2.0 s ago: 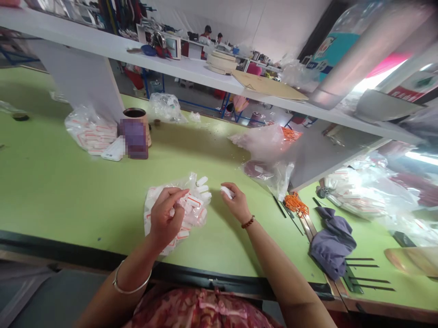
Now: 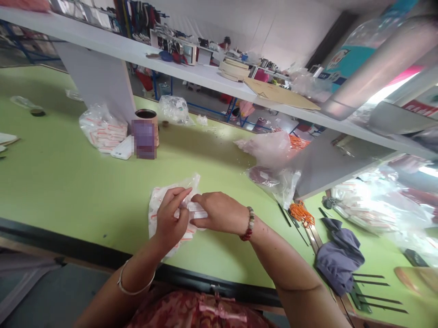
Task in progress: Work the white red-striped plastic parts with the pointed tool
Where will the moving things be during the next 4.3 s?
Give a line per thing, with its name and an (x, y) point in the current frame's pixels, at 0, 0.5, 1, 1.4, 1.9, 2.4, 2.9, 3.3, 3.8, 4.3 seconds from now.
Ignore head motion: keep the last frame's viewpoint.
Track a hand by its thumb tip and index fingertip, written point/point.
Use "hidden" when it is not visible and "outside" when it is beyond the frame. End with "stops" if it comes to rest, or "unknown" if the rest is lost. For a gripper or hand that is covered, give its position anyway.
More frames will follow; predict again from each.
clear plastic bag of white red-striped parts: (177, 217) (183, 216) (183, 213) (184, 212) (189, 205) (206, 219) (241, 186) (271, 169) (267, 176) (248, 148)
handful of white plastic parts: (197, 210) (194, 194) (192, 195) hidden hidden hidden hidden hidden hidden hidden
left hand: (182, 205)/(194, 189) (179, 203)/(191, 188) (179, 204)/(187, 192) (179, 204)/(186, 192) (179, 199)/(188, 188) (208, 203)/(223, 196) (190, 188)/(200, 185) (199, 200)/(210, 198) (201, 203)/(212, 202) (204, 209)/(211, 211)
right hand: (194, 216)/(195, 202) (189, 209)/(189, 194) (198, 200)/(184, 192) (195, 191)/(193, 187) (211, 172)/(210, 184) (222, 199)/(222, 205) (258, 158)/(268, 166) (284, 153)/(290, 156) (277, 169)/(284, 163) (263, 129)/(263, 129)

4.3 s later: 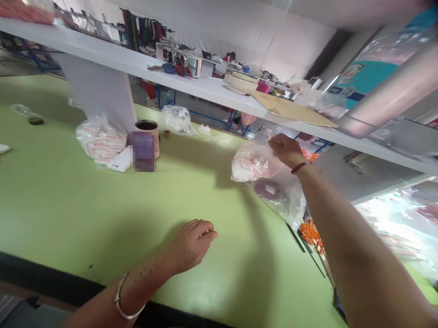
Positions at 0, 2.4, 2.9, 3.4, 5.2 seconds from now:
clear plastic bag of white red-striped parts: (253, 161) (253, 173) stops
clear plastic bag with white label: (101, 140) (70, 147) (110, 204) (158, 215) (186, 212)
pile of white red-striped parts: (103, 146) (75, 152) (114, 207) (155, 217) (185, 215)
thin black pointed tool: (296, 238) (296, 238) (296, 238) (296, 238) (278, 239)
left hand: (207, 237)/(215, 238) (63, 131)/(59, 131) (122, 201)/(126, 196) (181, 230)/(186, 228) (180, 188)/(173, 182)

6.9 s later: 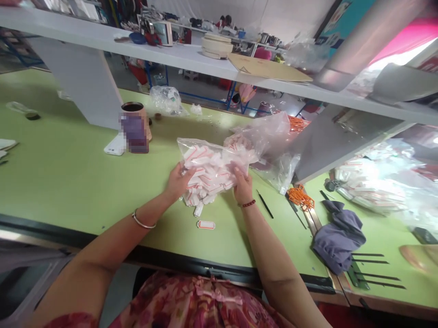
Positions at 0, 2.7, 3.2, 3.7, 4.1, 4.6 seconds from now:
clear plastic bag with white label: (209, 170) (211, 160) (217, 157) (203, 154) (189, 151) (179, 142)
pile of white red-striped parts: (207, 179) (209, 206) (208, 210) stops
left hand: (196, 169)/(195, 163) (184, 166)/(195, 159) (190, 159)/(201, 152) (167, 147)/(179, 141) (156, 146)/(167, 141) (146, 146)/(161, 145)
right hand: (236, 168)/(231, 164) (254, 157)/(240, 156) (260, 157)/(245, 154) (232, 173)/(232, 157) (217, 174)/(216, 176) (223, 170)/(220, 175)

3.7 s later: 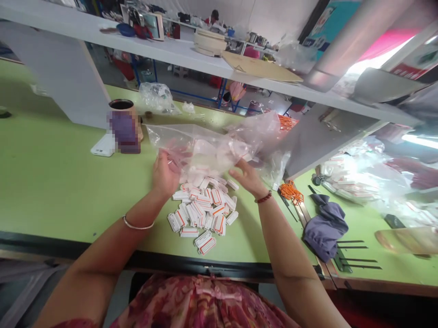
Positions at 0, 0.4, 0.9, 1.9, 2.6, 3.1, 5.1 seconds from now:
clear plastic bag with white label: (200, 153) (185, 151) (177, 141) (192, 135) (187, 139) stops
left hand: (162, 146)/(174, 140) (149, 146)/(161, 140) (138, 145)/(154, 144) (165, 155)/(168, 150) (156, 157)/(154, 152) (189, 177)/(192, 174) unknown
right hand: (229, 172)/(228, 156) (213, 173)/(211, 175) (219, 169)/(216, 174) (225, 157)/(227, 158) (205, 156)/(206, 157) (205, 183)/(200, 176) (267, 191)/(271, 194)

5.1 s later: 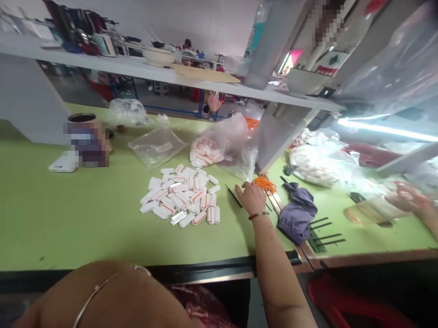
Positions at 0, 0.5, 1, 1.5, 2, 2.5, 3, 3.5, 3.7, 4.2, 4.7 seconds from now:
thin black pointed tool: (234, 196) (234, 192) (231, 191) (237, 187) (237, 186) (239, 188) (232, 188) (201, 209) (200, 215) (203, 215) (219, 214)
right hand: (237, 185)/(242, 189) (237, 195)/(237, 195) (231, 194)/(231, 193) (234, 190)/(232, 187) (235, 189)/(234, 186) (236, 188)/(235, 186) (230, 185)/(228, 186) (203, 205)/(194, 211) (198, 212)/(192, 218) (200, 212)/(194, 219) (217, 195)/(211, 191)

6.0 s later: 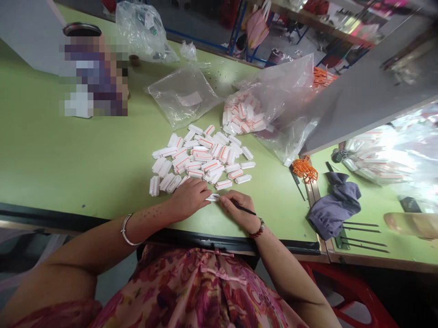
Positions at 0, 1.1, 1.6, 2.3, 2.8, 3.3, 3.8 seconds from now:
thin black pointed tool: (240, 207) (239, 206) (239, 206) (246, 203) (239, 205) (244, 202) (250, 206)
right hand: (220, 198)/(221, 205) (220, 197)/(223, 208) (219, 198)/(220, 207) (226, 193)/(225, 202) (220, 196)/(221, 208) (226, 192)/(226, 201) (230, 198)/(231, 209)

